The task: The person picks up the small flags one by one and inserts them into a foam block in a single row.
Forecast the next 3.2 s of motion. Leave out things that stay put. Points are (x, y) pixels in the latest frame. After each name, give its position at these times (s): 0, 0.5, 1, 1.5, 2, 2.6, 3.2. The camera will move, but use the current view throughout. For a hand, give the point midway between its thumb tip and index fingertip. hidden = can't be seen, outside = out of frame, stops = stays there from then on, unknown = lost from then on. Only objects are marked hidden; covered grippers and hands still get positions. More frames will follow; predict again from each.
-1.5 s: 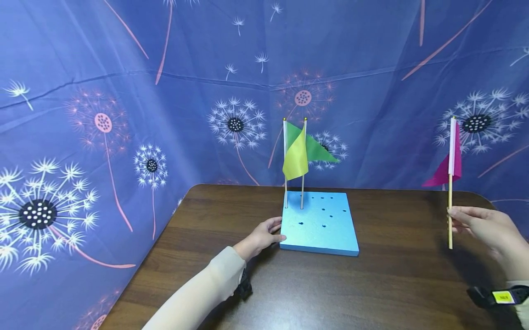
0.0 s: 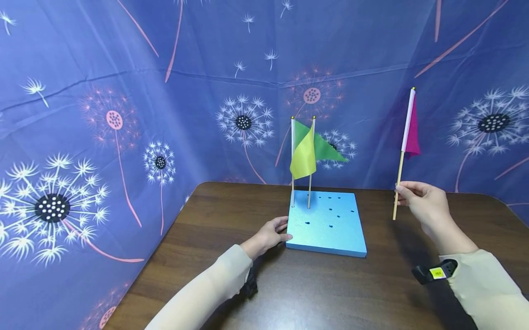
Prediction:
magenta triangular flag on a wooden stick: (409, 140) (392, 131) (378, 132) (366, 137) (357, 145) (348, 148) (346, 152)
right hand: (405, 186) (382, 177) (363, 176) (353, 178) (345, 184) (340, 187) (339, 191)

